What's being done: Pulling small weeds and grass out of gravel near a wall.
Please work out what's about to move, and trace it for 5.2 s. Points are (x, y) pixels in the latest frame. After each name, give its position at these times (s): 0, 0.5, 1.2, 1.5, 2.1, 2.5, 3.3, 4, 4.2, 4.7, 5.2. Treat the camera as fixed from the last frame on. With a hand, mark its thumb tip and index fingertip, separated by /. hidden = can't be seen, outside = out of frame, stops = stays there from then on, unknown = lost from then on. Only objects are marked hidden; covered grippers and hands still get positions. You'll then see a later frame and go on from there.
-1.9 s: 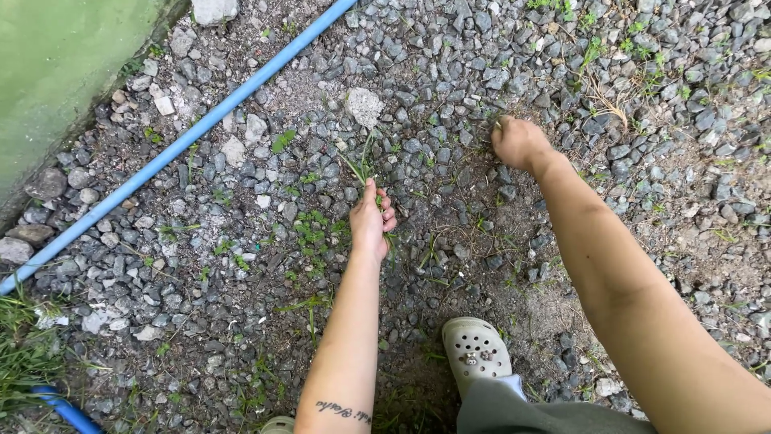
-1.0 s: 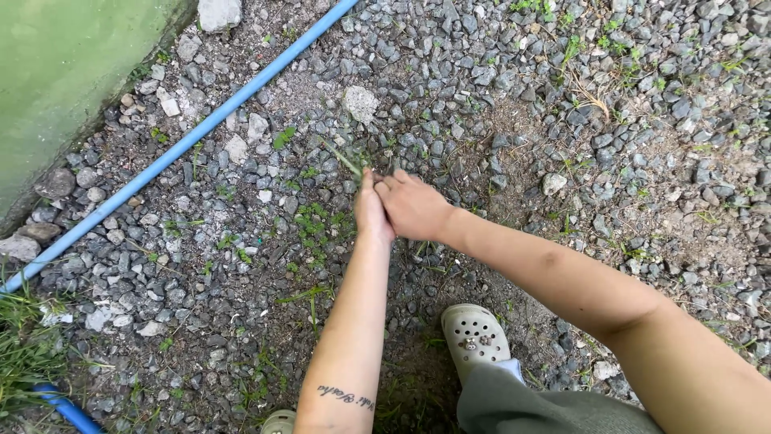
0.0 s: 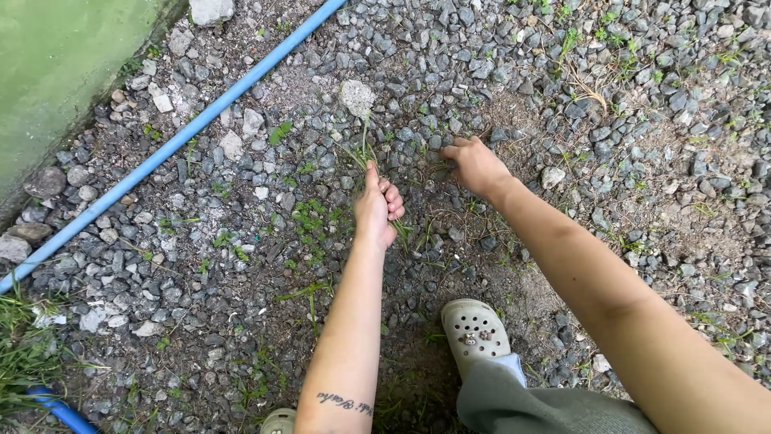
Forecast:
bunch of grass and weeds: (371, 178) (372, 183) (367, 184) (368, 185) (369, 185) (367, 187) (352, 192) (296, 203) (293, 201) (276, 204) (278, 205)
small leafy green weed: (279, 133) (279, 133) (279, 133) (279, 133) (279, 133) (279, 133) (279, 133) (279, 133) (279, 133) (301, 126) (309, 127)
left hand: (368, 163)/(382, 189) (366, 168)/(380, 193) (362, 170)/(376, 193) (363, 169)/(378, 193) (362, 171)/(377, 194) (361, 172)/(378, 191) (335, 174)/(360, 181) (281, 189)/(308, 205) (279, 189)/(307, 206) (261, 192)/(290, 210) (263, 192)/(291, 211)
right hand: (460, 175)/(445, 158) (461, 173)/(452, 153) (458, 165)/(457, 158) (449, 169)/(448, 163) (444, 164)/(450, 159) (446, 153)/(452, 156) (358, 186)/(362, 184) (342, 173)/(338, 162) (340, 146)/(341, 134) (336, 130)/(317, 120) (333, 120)/(327, 119)

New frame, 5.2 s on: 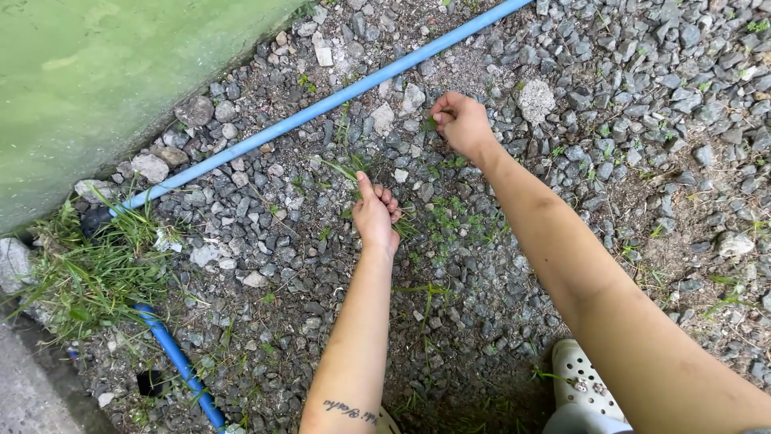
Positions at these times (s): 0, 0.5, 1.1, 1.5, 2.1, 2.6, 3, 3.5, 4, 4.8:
small leafy green weed: (431, 123) (438, 135) (447, 150) (454, 161) (435, 201) (445, 189) (454, 180) (469, 171) hidden hidden
right hand: (439, 119)/(434, 116) (438, 136)/(434, 134) (448, 170)/(439, 167) (444, 171)/(440, 168) (436, 217)/(420, 194) (436, 194)/(432, 187) (441, 189)/(437, 185) (455, 180)/(453, 177) (455, 187)/(451, 184) (469, 203)/(458, 201)

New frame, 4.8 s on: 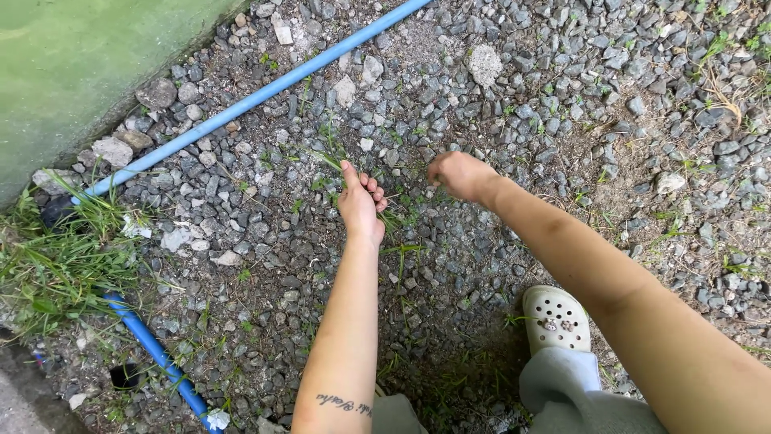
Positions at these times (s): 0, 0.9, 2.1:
bunch of grass and weeds: (352, 178) (395, 177) (384, 179)
left hand: (342, 163)/(363, 185) (386, 160)/(404, 185) (377, 165)/(395, 189)
right hand: (445, 184)/(434, 182) (465, 193)/(468, 185) (472, 181)/(475, 179)

